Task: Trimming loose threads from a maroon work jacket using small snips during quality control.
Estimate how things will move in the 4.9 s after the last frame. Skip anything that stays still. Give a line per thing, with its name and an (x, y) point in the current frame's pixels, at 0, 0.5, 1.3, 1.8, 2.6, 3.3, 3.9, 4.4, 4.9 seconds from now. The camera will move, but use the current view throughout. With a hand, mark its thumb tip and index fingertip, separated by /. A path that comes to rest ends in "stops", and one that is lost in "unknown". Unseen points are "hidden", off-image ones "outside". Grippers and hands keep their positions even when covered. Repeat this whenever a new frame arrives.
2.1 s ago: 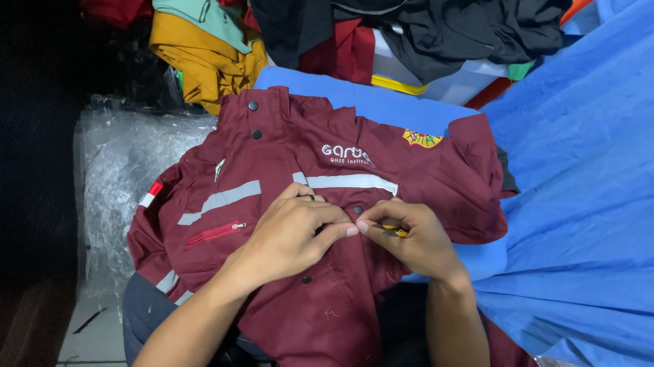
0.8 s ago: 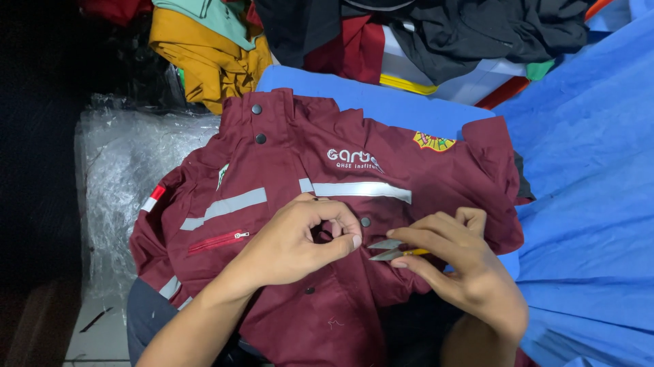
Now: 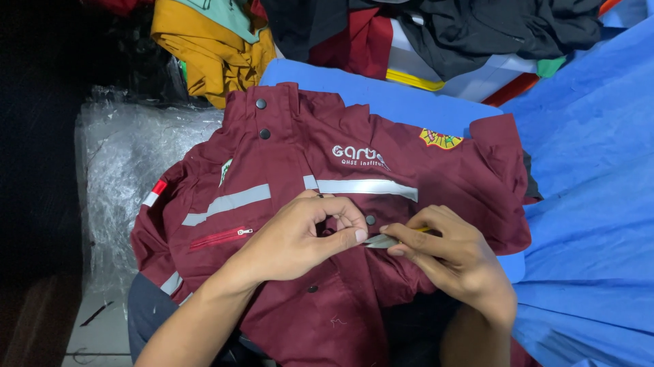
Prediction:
maroon work jacket: (319, 229) (319, 229) (319, 229) (319, 229) (316, 232) (316, 232) (371, 226) (369, 230) (387, 259)
yellow-handled thread snips: (399, 238) (397, 237) (395, 237) (395, 237) (408, 210) (417, 208) (514, 194) (492, 235) (441, 205)
left hand: (367, 233)/(363, 240) (366, 232)/(362, 240) (367, 234)/(361, 241) (366, 236)/(362, 243) (359, 221)/(356, 225) (255, 154)/(262, 126) (301, 207)/(301, 171) (351, 272)/(359, 219) (377, 322)/(400, 273)
right hand: (396, 250)/(383, 228) (392, 249)/(382, 229) (389, 250)/(381, 229) (388, 250)/(380, 229) (401, 212)/(385, 196) (398, 200)/(400, 185) (493, 183)/(501, 182) (473, 218)/(453, 199) (430, 208)/(434, 229)

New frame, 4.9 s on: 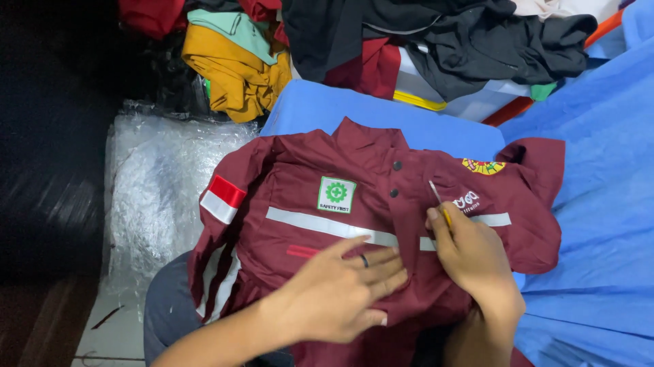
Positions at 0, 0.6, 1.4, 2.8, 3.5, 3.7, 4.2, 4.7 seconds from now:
maroon work jacket: (393, 263) (395, 259) (385, 252) (371, 246) (370, 247) (370, 247) (399, 245) (394, 244)
yellow-handled thread snips: (445, 212) (455, 202) (449, 201) (360, 261) (375, 242) (375, 237) (433, 222) (435, 226)
left hand: (385, 319)/(407, 273) (352, 203)/(362, 173) (308, 146)/(287, 112) (251, 145)/(261, 132) (241, 151)/(251, 149) (245, 150)/(257, 138) (270, 147)/(253, 161) (294, 180)/(301, 177)
right hand: (434, 214)/(438, 235) (444, 199)/(435, 221) (437, 196)/(430, 211) (342, 253)/(349, 241) (369, 246)/(389, 250) (374, 242)/(390, 247) (426, 231)/(434, 239) (414, 219)/(425, 223)

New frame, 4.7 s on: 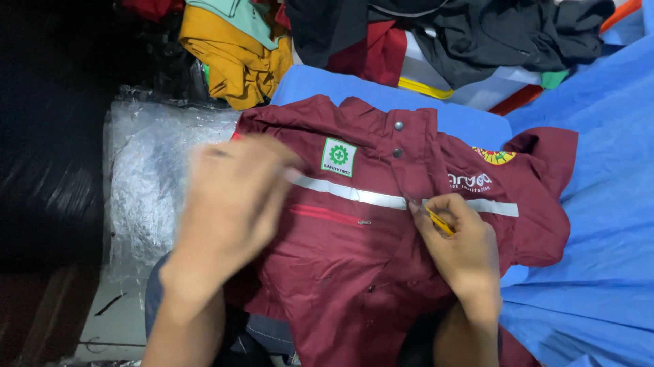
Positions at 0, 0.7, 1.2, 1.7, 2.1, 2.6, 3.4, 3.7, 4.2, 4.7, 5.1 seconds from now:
yellow-handled thread snips: (436, 219) (402, 210) (407, 206) (419, 203) (424, 198) (416, 209) (410, 218) (412, 215) (403, 217) (395, 216) (393, 216)
left hand: (292, 171)/(299, 168) (350, 222)/(348, 229) (356, 225)/(348, 227) (360, 209)/(351, 212) (358, 229)/(357, 232) (360, 211)/(352, 212) (358, 227)/(355, 232) (353, 216)/(358, 216) (347, 204)/(359, 210) (356, 202)/(362, 211) (353, 204)/(362, 211)
right hand: (414, 212)/(426, 216) (390, 212)/(398, 211) (401, 205)/(401, 208) (411, 203)/(409, 199) (413, 197)/(415, 193) (402, 217)/(400, 196) (408, 228)/(400, 209) (412, 225)/(403, 206) (405, 228)/(395, 207) (396, 226)/(388, 207) (393, 228)/(387, 208)

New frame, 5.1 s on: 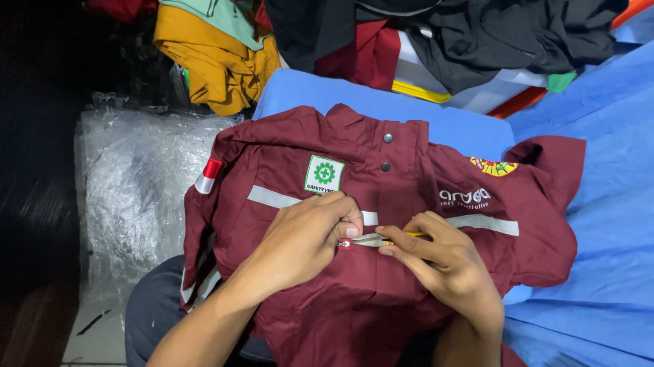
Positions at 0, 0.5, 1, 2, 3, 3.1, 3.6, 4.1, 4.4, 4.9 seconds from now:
yellow-handled thread snips: (385, 240) (387, 237) (386, 236) (357, 279) (397, 243) (392, 244) (366, 230) (356, 240) stops
left hand: (342, 226)/(352, 234) (345, 220)/(347, 229) (225, 158)/(230, 163) (263, 198)/(257, 200) (305, 254)/(300, 238) (307, 252)/(296, 240) (305, 221)/(302, 236) (301, 224)/(300, 236) (303, 234)/(299, 238) (305, 229)/(300, 238)
right hand: (385, 252)/(379, 231) (390, 248)/(381, 228) (390, 247)/(380, 226) (379, 267)/(340, 244) (370, 278)/(395, 229) (388, 253)/(383, 221) (360, 243)/(365, 222) (356, 255)/(352, 230) (352, 254)/(350, 231) (350, 252)/(347, 230)

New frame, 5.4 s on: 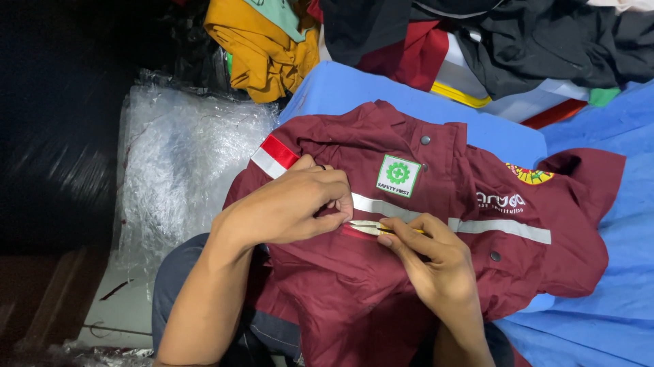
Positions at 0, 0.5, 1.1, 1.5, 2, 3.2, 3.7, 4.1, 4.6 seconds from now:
yellow-handled thread snips: (385, 229) (383, 229) (381, 229) (374, 230) (373, 232) (377, 226) (371, 234) stops
left hand: (346, 217)/(338, 224) (345, 215)/(335, 222) (320, 162)/(314, 172) (328, 201)/(328, 205) (327, 237)/(325, 237) (332, 236)/(325, 231) (330, 227)/(325, 232) (325, 231)/(328, 233) (323, 227)/(322, 234)
right hand: (383, 240)/(382, 222) (380, 239)/(378, 223) (382, 240)/(377, 223) (377, 240)/(373, 224) (374, 244)/(371, 229) (379, 238)/(377, 217) (373, 246)/(369, 230) stops

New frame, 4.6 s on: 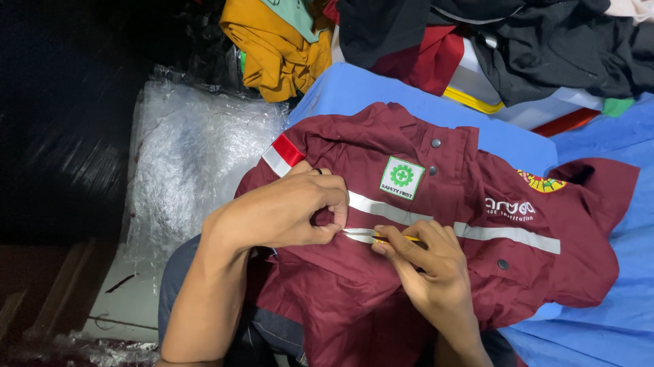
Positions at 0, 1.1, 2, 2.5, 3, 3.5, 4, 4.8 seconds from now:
left hand: (332, 228)/(332, 234) (332, 229)/(330, 231) (333, 228)/(326, 238) (335, 227)/(332, 232) (333, 225)/(330, 233) (333, 225)/(331, 231) (277, 179)/(255, 203) (332, 225)/(321, 235)

